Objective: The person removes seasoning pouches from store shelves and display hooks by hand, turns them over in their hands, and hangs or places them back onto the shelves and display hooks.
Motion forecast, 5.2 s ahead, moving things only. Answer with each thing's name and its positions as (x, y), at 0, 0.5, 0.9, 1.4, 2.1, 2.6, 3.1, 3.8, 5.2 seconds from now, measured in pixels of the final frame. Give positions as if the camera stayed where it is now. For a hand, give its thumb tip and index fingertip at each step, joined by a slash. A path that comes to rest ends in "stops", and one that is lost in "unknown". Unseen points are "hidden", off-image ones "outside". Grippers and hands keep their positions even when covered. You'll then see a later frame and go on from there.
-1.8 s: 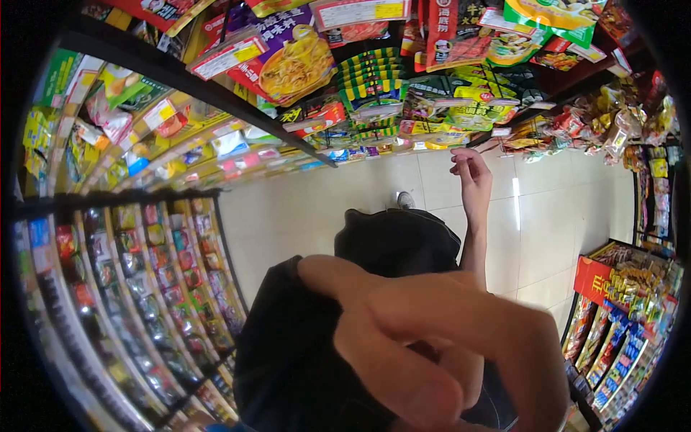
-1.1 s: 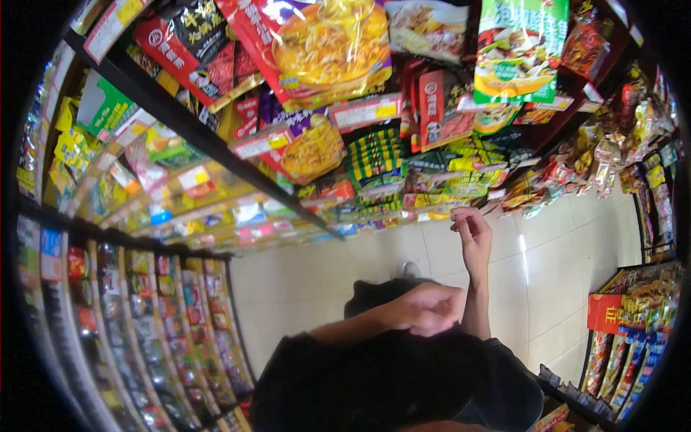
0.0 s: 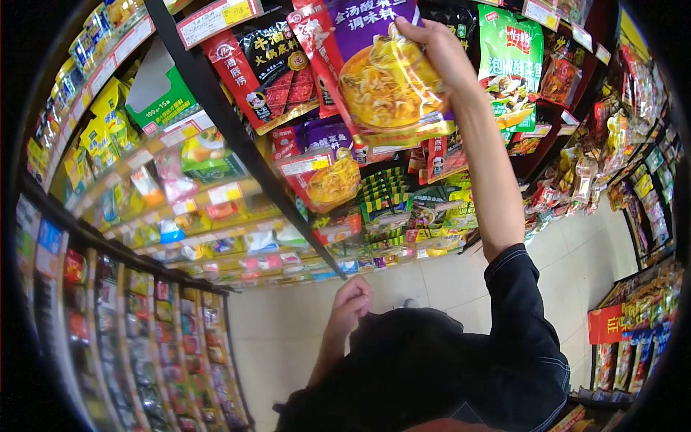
purple and red golden soup seasoning pouch: (383, 70) (401, 74) (407, 83) (440, 108) (337, 213) (330, 189) (327, 189) (319, 167) (321, 182)
green pickled fish seasoning pouch: (510, 67) (510, 67) (510, 67) (510, 67) (510, 67) (510, 67) (510, 67) (510, 67) (536, 145)
left hand: (365, 299)/(364, 297) (333, 249)/(334, 250) (349, 193)/(334, 169) (403, 194)/(366, 152) (330, 231)/(326, 225) (308, 168)/(297, 160) (306, 163)/(296, 154) (331, 181)/(313, 162) (426, 242)/(427, 233)
right hand: (396, 21)/(386, 28) (426, 35)/(421, 45) (448, 54)/(435, 60) (516, 124)/(507, 111) (333, 186)/(335, 180) (323, 165)/(322, 157) (324, 158)/(322, 155) (317, 140)/(330, 134) (573, 156)/(563, 146)

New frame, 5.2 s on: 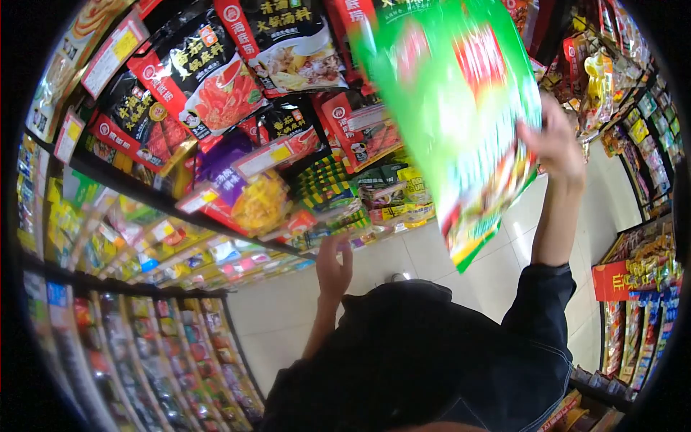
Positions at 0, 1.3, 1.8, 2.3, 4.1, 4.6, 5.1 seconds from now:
green pickled fish seasoning pouch: (459, 113) (455, 118) (459, 113) (451, 107) (430, 106) stops
left hand: (347, 246)/(347, 236) (452, 81)/(443, 83) (447, 96)/(443, 81) (441, 95)/(437, 87) unknown
right hand: (512, 127)/(498, 111) (464, 118)/(461, 110) (474, 119)/(466, 108) (466, 118)/(459, 103) unknown

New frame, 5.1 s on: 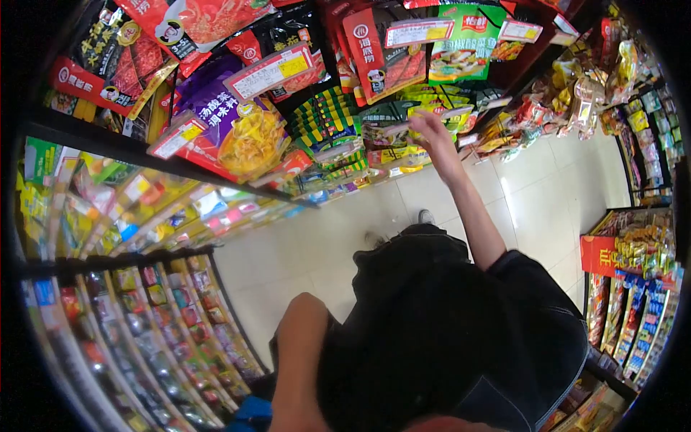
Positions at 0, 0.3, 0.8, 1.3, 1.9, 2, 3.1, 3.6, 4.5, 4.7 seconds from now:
black and red beef tallow hotpot pouch: (387, 54) (384, 53) (410, 113) (449, 170) (153, 111) (123, 106) (106, 68) stops
red spicy fish seasoning pouch: hidden hidden (372, 64) (372, 64) (372, 64) (372, 64) (372, 64) (372, 64) (385, 63) (389, 61)
left hand: outside (383, 341)/(371, 347) (332, 149)/(341, 147) (401, 165)/(386, 164) (75, 70)/(67, 72) unknown
right hand: (417, 122)/(414, 116) (409, 85)/(399, 84) (439, 144)/(429, 129) (483, 198)/(471, 170) (87, 59)/(84, 37) unknown

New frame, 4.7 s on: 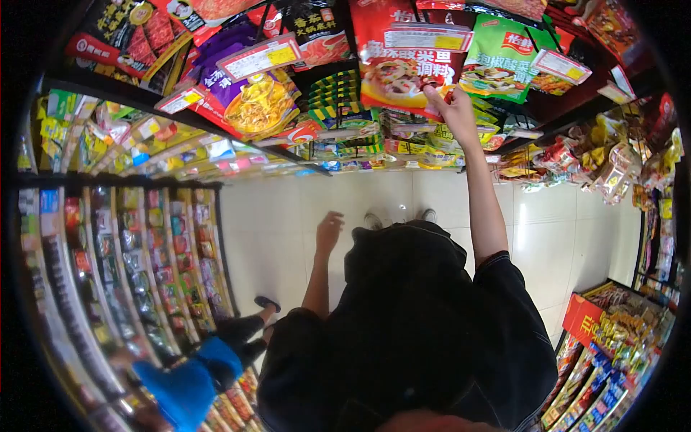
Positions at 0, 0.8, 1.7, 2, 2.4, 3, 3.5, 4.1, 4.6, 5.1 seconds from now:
black and red tomato hotpot pouch: (315, 32) (312, 33) (338, 154) (334, 201) (179, 95) outside outside outside outside outside
left hand: (338, 219)/(342, 216) (310, 56)/(318, 58) (346, 211)/(344, 190) (351, 250)/(337, 229) (97, 188)/(81, 150) unknown
right hand: (427, 87)/(430, 90) (487, 195)/(484, 190) (464, 167)/(460, 157) (361, 165)/(353, 139) (117, 32)/(131, 3) unknown

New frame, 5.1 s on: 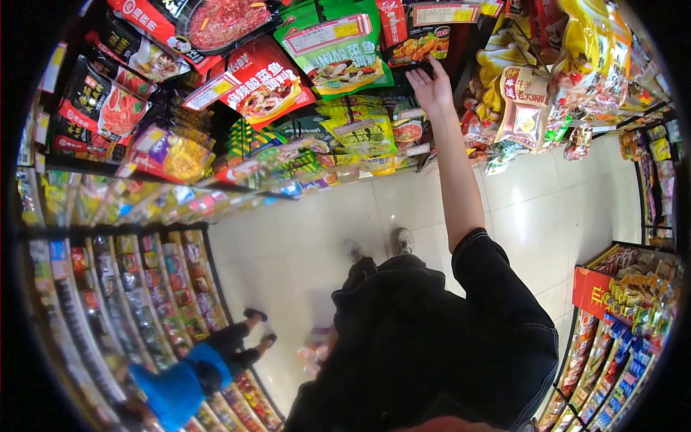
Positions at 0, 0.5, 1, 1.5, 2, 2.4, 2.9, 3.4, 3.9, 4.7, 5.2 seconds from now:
black and red mala stir-fry seasoning pouch: (416, 32) (419, 41) (427, 54) (363, 171) (329, 202) (286, 216) (262, 219) (186, 217) (163, 205) (163, 211) (219, 174)
left hand: (332, 308)/(333, 308) (325, 299)/(327, 299) (320, 291)/(323, 291) (282, 238)/(289, 235) (291, 198)/(287, 183) (255, 197)/(253, 168) (229, 191)/(226, 181) (146, 201)/(150, 186) (123, 177)/(128, 167) (137, 210)/(128, 196) (173, 179)/(160, 144)
right hand: (431, 61)/(427, 59) (441, 69)/(426, 71) (430, 87)/(426, 79) (390, 188)/(392, 170) (391, 238)/(390, 198) (323, 201)/(317, 178) (285, 205)/(286, 194) (205, 209)/(204, 152) (152, 198)/(135, 177) (159, 221)/(141, 206) (235, 176)/(218, 144)

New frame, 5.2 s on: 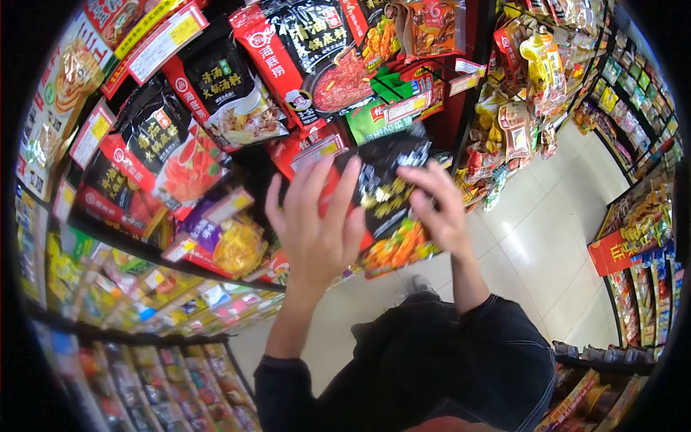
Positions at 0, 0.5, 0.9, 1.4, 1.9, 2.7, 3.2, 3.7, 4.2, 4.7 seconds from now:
black and red mala stir-fry seasoning pouch: (383, 203) (418, 49) (400, 30) (390, 28) (382, 30) stops
left hand: (351, 204)/(350, 164) (407, 15)/outside outside (382, 7)/outside (436, 142)/(438, 116) (382, 289)/(381, 287) (382, 288)/(383, 286) (388, 281)/(388, 281) (388, 277)/(389, 274) (395, 270)/(397, 267)
right hand: (412, 194)/(400, 169) (445, 16)/outside outside (437, 28)/(434, 7) (480, 70)/(470, 61) (401, 185)/(396, 189) (431, 189)/(424, 188) (435, 194)/(428, 193) (466, 124)/(461, 117) (377, 75)/(411, 14)

